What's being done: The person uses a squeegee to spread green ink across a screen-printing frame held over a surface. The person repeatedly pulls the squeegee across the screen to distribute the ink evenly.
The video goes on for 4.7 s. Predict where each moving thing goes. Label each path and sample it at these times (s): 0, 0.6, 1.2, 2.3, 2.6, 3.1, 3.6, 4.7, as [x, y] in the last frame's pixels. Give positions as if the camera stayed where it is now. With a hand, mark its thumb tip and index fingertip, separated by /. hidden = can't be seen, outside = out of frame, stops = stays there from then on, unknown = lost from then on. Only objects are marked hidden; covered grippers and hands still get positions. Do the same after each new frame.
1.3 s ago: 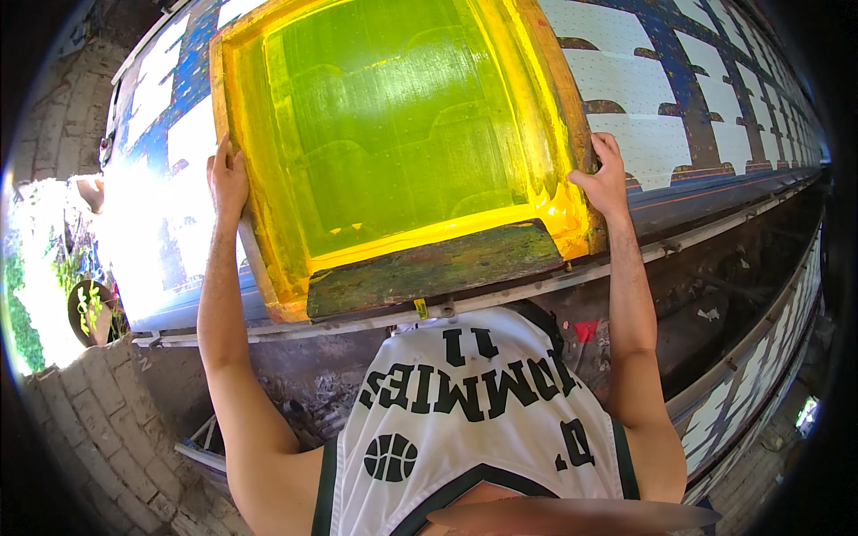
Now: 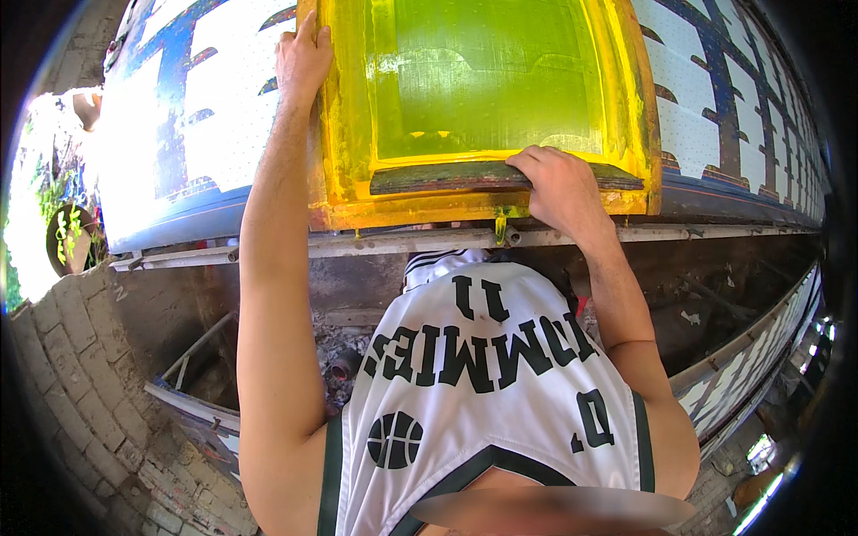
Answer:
yellow wooden screen-printing frame with green mesh: [480, 74] [479, 73] [467, 68] [472, 65] [474, 71] [485, 70] [484, 75] [506, 48]
dark wooden squeegee: [503, 176] [505, 171] outside outside [494, 19] [507, 153] [500, 176] [674, 204]
left hand: [325, 29]/[310, 12] [327, 29]/[319, 8] [321, 39]/[313, 17] [313, 38]/[308, 20] [316, 35]/[312, 14] [325, 28]/[316, 6] [320, 31]/[309, 8] [303, 44]/[292, 25]
right hand: [539, 185]/[516, 161] [535, 181]/[513, 155] outside outside [515, 28]/[505, 19] [531, 165]/[512, 145] [524, 198]/[507, 170] [629, 161]/[640, 134]

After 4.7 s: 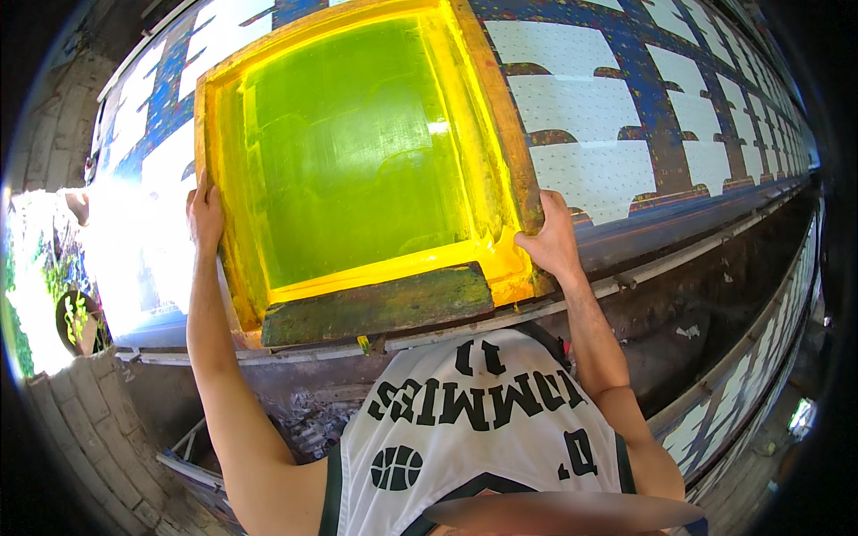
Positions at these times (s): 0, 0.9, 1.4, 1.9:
yellow wooden screen-printing frame with green mesh: [362, 158] [528, 118] [584, 120] [594, 141]
left hand: [214, 189]/[204, 170] [324, 118]/[314, 92] [407, 117]/[393, 90] [417, 116]/[402, 96]
right hand: [520, 233]/[535, 194] [651, 195]/[658, 164] [674, 199]/[679, 172] [687, 189]/[695, 167]

